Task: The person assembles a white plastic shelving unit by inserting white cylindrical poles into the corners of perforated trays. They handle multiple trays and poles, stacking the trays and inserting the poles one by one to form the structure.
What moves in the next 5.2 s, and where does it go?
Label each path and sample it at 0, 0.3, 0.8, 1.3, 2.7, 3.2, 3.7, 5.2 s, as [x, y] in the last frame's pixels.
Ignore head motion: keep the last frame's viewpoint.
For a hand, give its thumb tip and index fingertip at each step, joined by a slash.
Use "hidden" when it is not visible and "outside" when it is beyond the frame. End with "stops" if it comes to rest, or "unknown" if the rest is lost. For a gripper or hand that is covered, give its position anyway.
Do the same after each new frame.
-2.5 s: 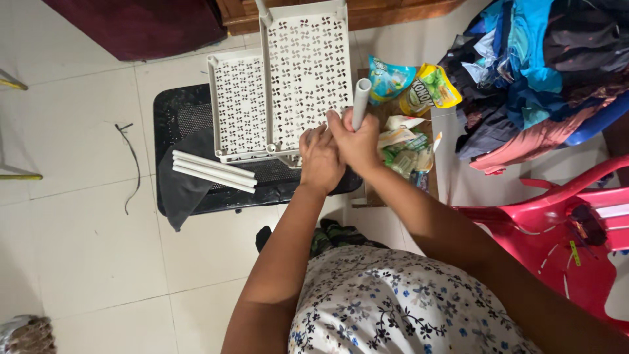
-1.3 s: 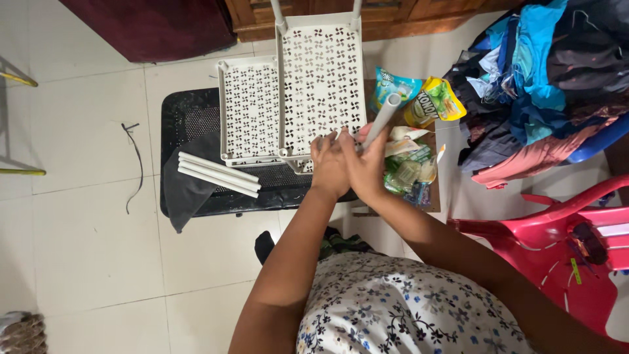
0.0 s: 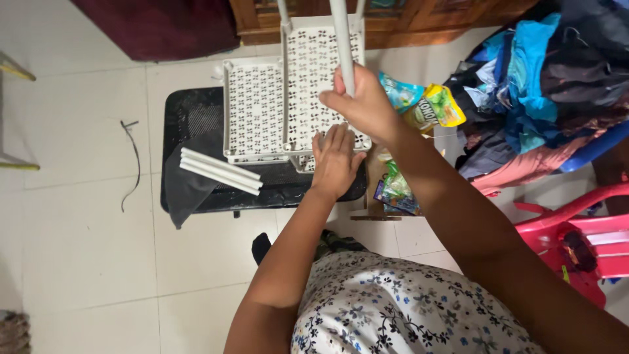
white perforated tray: [324, 87] [343, 97] [343, 97] [343, 97] [335, 117] [374, 112] [400, 74] [363, 92]
white perforated tray with four corner poles: [305, 163] [305, 163] [305, 163] [305, 163] [313, 160] [326, 147] [326, 104] [348, 169]
white plastic pole: [343, 44] [289, 73] [237, 173] [241, 171] [236, 166] stops
white plastic pole: [284, 14] [284, 14] [284, 14] [284, 14] [284, 14] [284, 14] [284, 14] [430, 88]
left hand: [362, 154]/[351, 134] [309, 174]/[308, 165] [254, 201]/[242, 194] [256, 202]/[246, 196] [321, 148]/[319, 151] [352, 142]/[340, 134] [383, 129]/[379, 112] [389, 167]/[380, 166]
right hand: [323, 96]/[341, 91] [304, 127]/[295, 110] [283, 190]/[273, 180] [286, 192]/[278, 175] [339, 98]/[337, 85] [326, 102]/[329, 78] [345, 107]/[344, 103] [383, 121]/[395, 130]

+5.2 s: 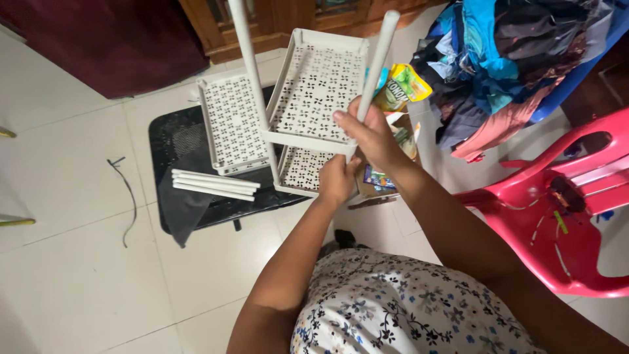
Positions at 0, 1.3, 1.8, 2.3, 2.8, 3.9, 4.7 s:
white perforated tray: [318, 90] [280, 108] [277, 107] [279, 111] [283, 107] [317, 107] [317, 107]
white perforated tray with four corner poles: [307, 165] [277, 184] [275, 185] [273, 186] [274, 165] stops
white plastic pole: [374, 74] [327, 126] [324, 125] [326, 138] [326, 67] [243, 182] [222, 176]
left hand: [359, 159]/[351, 160] [332, 169]/[321, 158] [325, 171]/[320, 153] [325, 165]/[311, 143] [339, 166]/[322, 148] [250, 212]/[245, 206] [268, 205]/[260, 193]
right hand: [338, 114]/[352, 121] [304, 149]/[308, 160] [303, 143]/[323, 156] [303, 154]/[321, 159] [304, 101]/[335, 95] [277, 190]/[263, 183] [277, 198]/[274, 196]

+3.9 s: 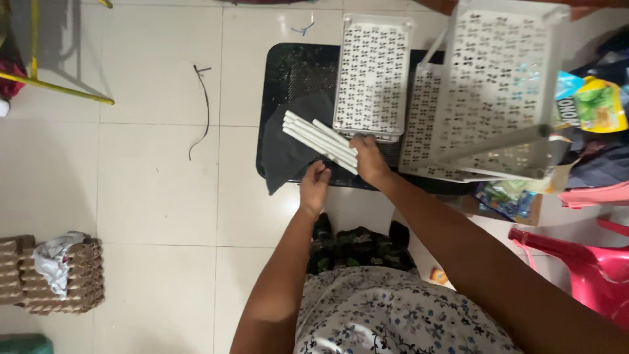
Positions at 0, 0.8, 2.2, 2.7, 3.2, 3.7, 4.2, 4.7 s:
white perforated tray: [499, 87] [499, 87] [466, 67] [471, 64] [470, 62] [477, 62] [487, 73] [487, 73]
white plastic pole: [339, 140] [351, 134] [351, 134] [351, 134] [351, 134] [351, 134] hidden hidden
white plastic pole: [493, 145] [493, 145] [450, 99] [450, 95] [464, 105] [465, 17] [329, 132] [328, 127]
left hand: [328, 171]/[322, 162] [354, 172]/[349, 156] [401, 138]/[394, 123] [412, 140]/[400, 132] [403, 127]/[401, 120] [416, 138]/[390, 114] [317, 166]/[304, 160] [311, 172]/[302, 167]
right hand: [362, 157]/[351, 145] [378, 171]/[378, 169] [374, 121]/[402, 118] [378, 108]/[403, 127] [387, 117]/[407, 120] [385, 67]/[397, 58] [357, 146]/[353, 138] [347, 148]/[342, 136]

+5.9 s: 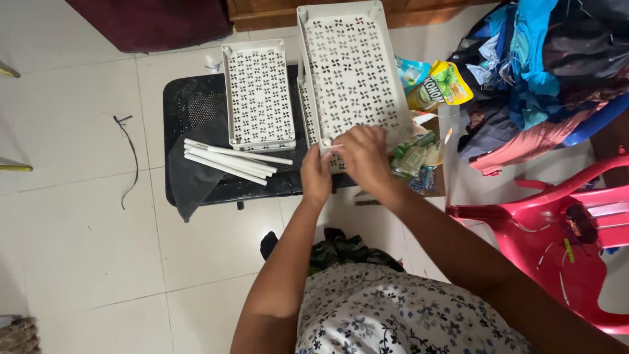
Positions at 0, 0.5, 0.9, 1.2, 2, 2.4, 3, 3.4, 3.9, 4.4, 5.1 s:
white perforated tray: [352, 77] [358, 82] [356, 82] [345, 85] [336, 89] [333, 86] [316, 94] [317, 88] [313, 88] [331, 98] [380, 67]
white perforated tray with four corner poles: [319, 133] [352, 171] [344, 169] [340, 175] [315, 169] [328, 167] [314, 175] [315, 173] [314, 173] [352, 175] [320, 147]
left hand: [327, 153]/[326, 147] [343, 143]/[346, 148] [337, 148]/[338, 154] [328, 150]/[329, 157] [299, 159]/[296, 155] [323, 172]/[312, 163] [364, 154]/[366, 166] [368, 149]/[364, 149] [378, 158]/[383, 162] [331, 180]/[336, 179] [369, 157]/[363, 150]
right hand: [336, 148]/[335, 146] [345, 140]/[346, 137] [345, 142]/[345, 140] [333, 145]/[332, 144] [320, 160]/[319, 155] [349, 162]/[353, 155] [338, 145]/[337, 139] [338, 134]/[340, 129] [342, 128]/[344, 123] [379, 126]/[381, 121] [384, 61]/[392, 67]

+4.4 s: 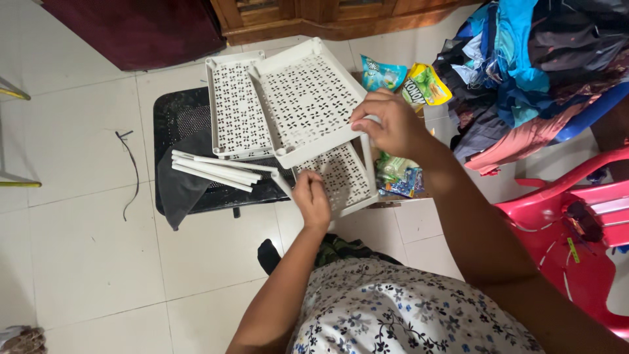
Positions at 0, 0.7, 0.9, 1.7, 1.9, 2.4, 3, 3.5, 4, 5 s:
white perforated tray: [311, 100] [358, 69] [369, 85] [389, 103] [385, 102] [356, 109] [339, 85] [331, 84] [331, 91] [303, 94]
white perforated tray with four corner poles: [334, 175] [301, 149] [293, 145] [323, 138] [346, 160] [310, 150] [302, 142] [304, 143] [299, 133] [320, 166]
left hand: [317, 181]/[321, 180] [349, 157]/[342, 150] [390, 154]/[359, 124] [351, 104]/[348, 95] [335, 93]/[337, 91] [346, 184]/[350, 174] [354, 165]/[350, 159] [343, 162]/[342, 163] [315, 148]/[327, 161] [344, 183]/[335, 173]
right hand: [354, 125]/[356, 120] [357, 62]/[366, 68] [351, 70]/[357, 75] [368, 149]/[388, 136] [358, 161]/[365, 150] [323, 131]/[324, 121] [315, 151]/[330, 137] [320, 139]/[330, 135] [312, 151]/[319, 147] [348, 151]/[353, 145]

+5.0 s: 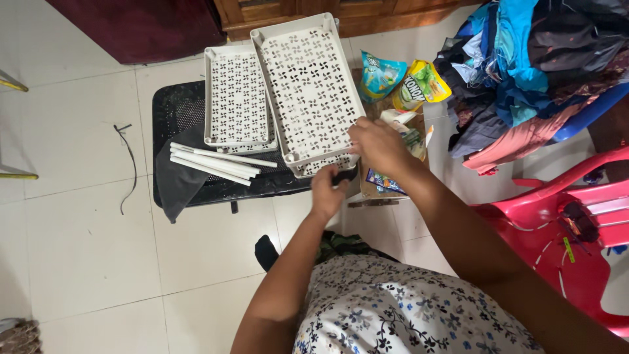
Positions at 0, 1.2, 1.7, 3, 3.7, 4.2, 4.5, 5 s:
white perforated tray: [308, 90] [286, 99] [261, 109] [283, 82] [265, 51] [291, 50] [295, 60] [279, 57]
white perforated tray with four corner poles: [322, 163] [316, 168] [333, 121] [323, 170] [333, 146] [322, 148] [314, 157] [319, 141]
left hand: [345, 181]/[336, 171] [350, 157]/[351, 148] [342, 158]/[345, 149] [361, 156]/[362, 137] [341, 165]/[339, 160] [350, 158]/[346, 165] [356, 158]/[349, 157] [334, 175]/[333, 165]
right hand: [352, 149]/[356, 143] [340, 155]/[337, 151] [341, 158]/[333, 157] [337, 113]/[326, 112] [323, 62]/[313, 58] [343, 70]/[335, 65] [347, 80]/[339, 75] [328, 92]/[318, 88]

